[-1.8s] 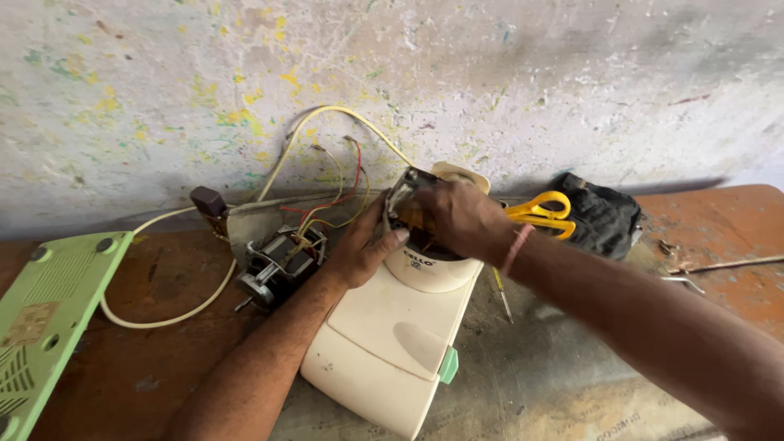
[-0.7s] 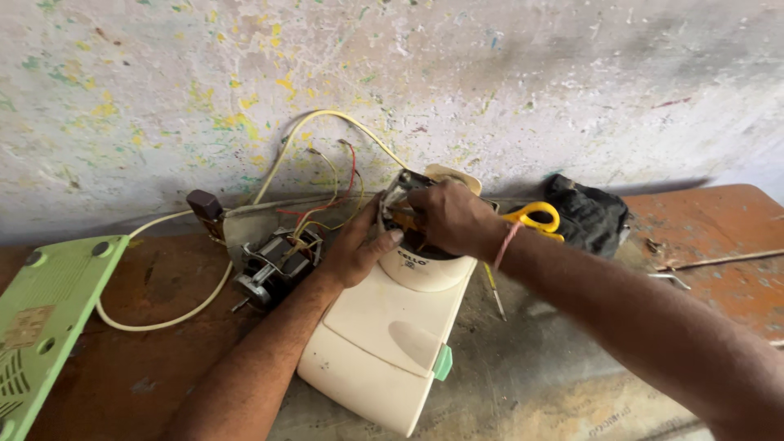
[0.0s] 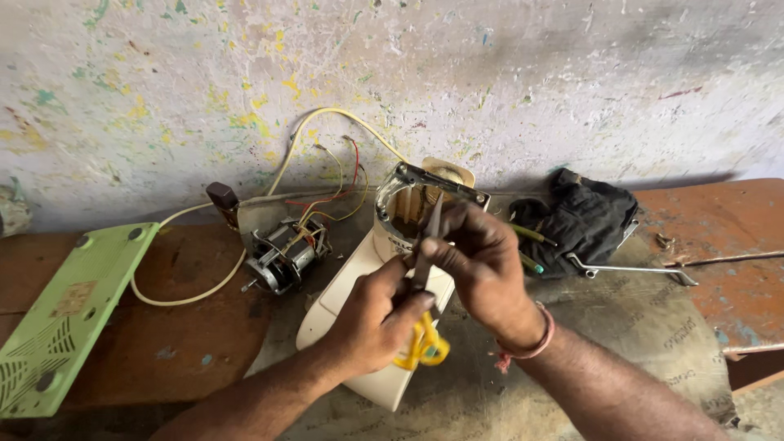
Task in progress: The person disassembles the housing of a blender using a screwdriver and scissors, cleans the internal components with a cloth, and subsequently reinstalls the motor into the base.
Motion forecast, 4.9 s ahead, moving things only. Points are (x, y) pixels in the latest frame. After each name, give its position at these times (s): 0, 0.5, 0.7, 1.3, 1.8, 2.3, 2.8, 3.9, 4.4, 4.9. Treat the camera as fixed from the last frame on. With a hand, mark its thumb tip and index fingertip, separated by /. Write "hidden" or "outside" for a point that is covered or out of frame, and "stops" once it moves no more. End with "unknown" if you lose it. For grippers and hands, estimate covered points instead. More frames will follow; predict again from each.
yellow-handled scissors: (423, 294) (329, 214) (343, 218) (366, 234) (371, 236) (376, 239) (366, 214) (364, 209) (358, 210) (446, 284)
cream blender housing: (387, 284) (386, 285) (381, 288) (385, 286) (389, 284) (389, 283) (383, 285) (379, 289) (378, 287) (416, 279)
left hand: (431, 302)/(430, 282) (365, 221)/(369, 192) (371, 217)/(374, 201) (383, 218)/(388, 191) (381, 225)/(393, 195) (398, 231)/(407, 206) (396, 218)/(417, 196) (391, 219)/(415, 202) (386, 218)/(407, 200) (450, 290)/(436, 280)
right hand: (426, 244)/(432, 244) (472, 178)/(471, 179) (473, 188)/(468, 181) (461, 189)/(457, 182) (463, 193)/(459, 185) (464, 194)/(458, 186) (461, 193)/(454, 186) (459, 196)/(451, 192) (460, 197)/(451, 191) (479, 264)/(455, 244)

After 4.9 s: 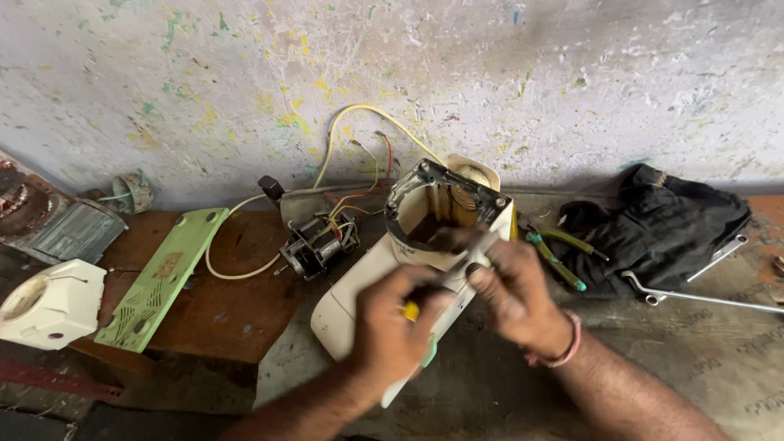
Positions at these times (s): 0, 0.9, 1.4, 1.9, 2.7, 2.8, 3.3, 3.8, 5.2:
yellow-handled scissors: (441, 284) (483, 177) (490, 184) (470, 175) (477, 183) (494, 193) (494, 187) (473, 175) (489, 178)
left hand: (448, 291)/(434, 279) (417, 292)/(370, 241) stops
right hand: (473, 267)/(457, 243) (430, 223)/(401, 216) (434, 227)/(418, 225) (422, 220)/(398, 211) (412, 226)/(394, 220) (424, 229)/(406, 226) (438, 229)/(424, 227) (437, 223)/(415, 219) (436, 222)/(403, 213)

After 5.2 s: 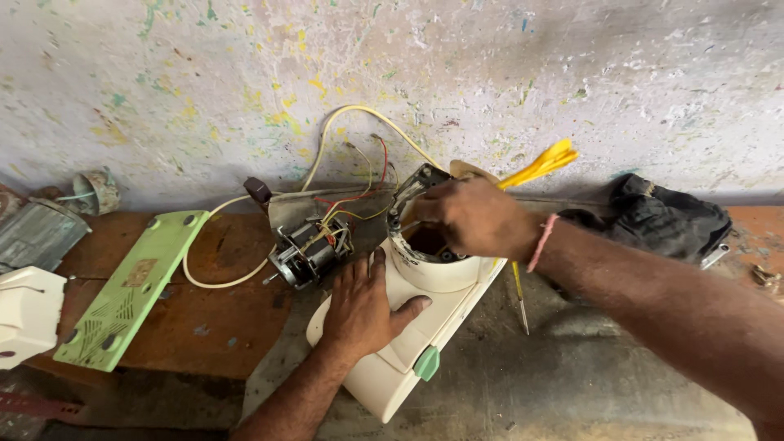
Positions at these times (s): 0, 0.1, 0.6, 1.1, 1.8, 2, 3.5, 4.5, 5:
yellow-handled scissors: (495, 189) (498, 201) (491, 196) (478, 189) (506, 188) (477, 180) (640, 337) hidden hidden
black cloth: (662, 220) (662, 220) (662, 220) (662, 220) (662, 220) (662, 220) (656, 227) (622, 385) (503, 353)
cream blender housing: (409, 293) (408, 291) (409, 292) (409, 292) (411, 291) (411, 292) (425, 288) (431, 290) (431, 295)
left hand: (426, 304)/(375, 248) (426, 304)/(374, 251) (427, 303)/(375, 249) (426, 303)/(375, 250) (427, 304)/(376, 249) (428, 303)/(376, 250) (440, 306)/(388, 253) (399, 189)/(410, 191) (411, 189)/(422, 181)
right hand: (444, 232)/(410, 222) (431, 239)/(402, 230) (431, 235)/(409, 229) (435, 232)/(414, 237) (462, 233)/(450, 241) (447, 222)/(420, 231) (706, 193)/(719, 198) (400, 261)/(408, 237) (440, 250)/(427, 248)

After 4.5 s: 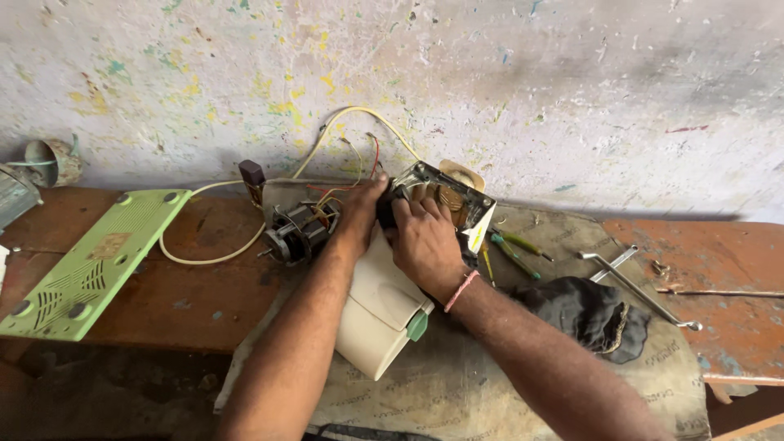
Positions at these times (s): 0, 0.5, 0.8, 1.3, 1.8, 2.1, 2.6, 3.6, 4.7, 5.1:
black cloth: (564, 309) (480, 301) (468, 299) (496, 303) (454, 291) (495, 298) (503, 299) (487, 295) (483, 291) (480, 290)
left hand: (381, 179)/(387, 184) (392, 182)/(397, 178) (391, 182)/(399, 179) (391, 183)/(399, 181) (391, 184)/(400, 182) (392, 185)/(401, 182) (390, 183)/(403, 187) (386, 180)/(406, 189) (380, 178)/(397, 181) (380, 178)/(390, 181)
right hand: (388, 234)/(398, 213) (422, 228)/(410, 226) (410, 221)/(396, 216) (433, 221)/(412, 219) (399, 229)/(398, 223) (422, 229)/(411, 229) (426, 227)/(413, 229) (404, 196)/(407, 187) (405, 195)/(407, 186) (408, 196)/(416, 190)

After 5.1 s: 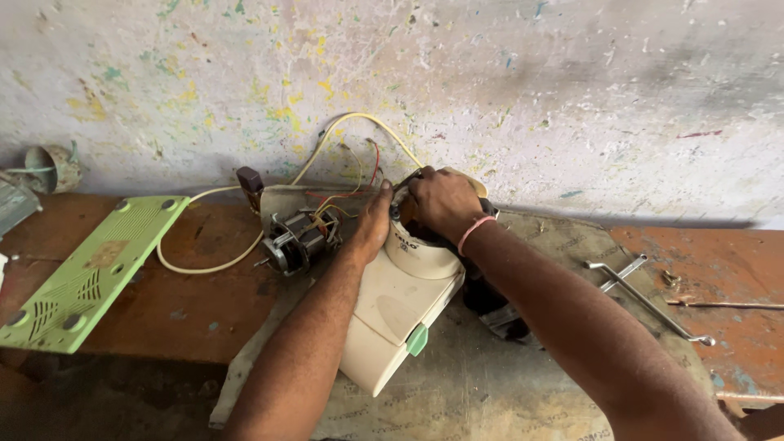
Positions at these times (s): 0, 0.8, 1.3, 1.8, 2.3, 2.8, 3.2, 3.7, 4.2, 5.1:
black cloth: (488, 301) (490, 298) (490, 301) (489, 300) (488, 299) (490, 287) (482, 284) (479, 286) (480, 291) (486, 280)
right hand: (414, 203)/(421, 197) (411, 203)/(405, 194) (424, 201)/(413, 187) (426, 200)/(418, 185) (425, 202)/(416, 188) (424, 194)/(406, 184) (414, 177)/(411, 172) (399, 191)/(396, 186) (401, 186)/(393, 182) (408, 177)/(404, 175)

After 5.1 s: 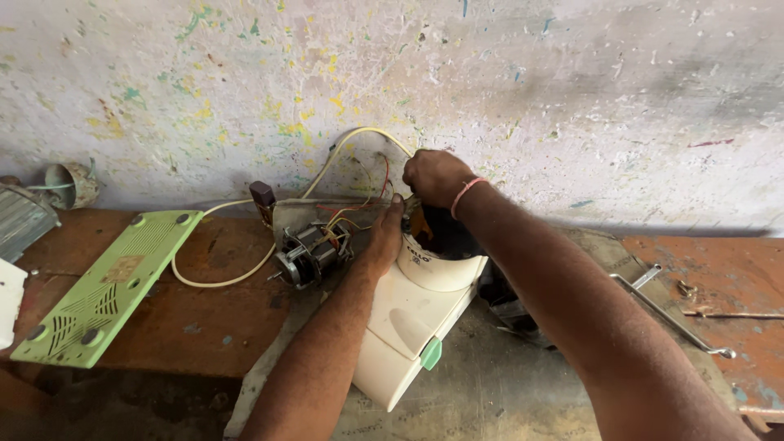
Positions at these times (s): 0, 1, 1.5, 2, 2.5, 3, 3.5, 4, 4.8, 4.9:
black cloth: (497, 290) (496, 276) (545, 260) (524, 299) (530, 303) (525, 304) (525, 298) (527, 304) (518, 303) (519, 303)
right hand: (418, 189)/(414, 187) (432, 174)/(423, 170) (570, 122)/(575, 125) (452, 203)/(436, 190) (464, 196)/(447, 192) (455, 201)/(443, 194) (474, 173)/(460, 164) (477, 207)/(457, 206) (457, 201)/(457, 193) (467, 205)/(464, 202)

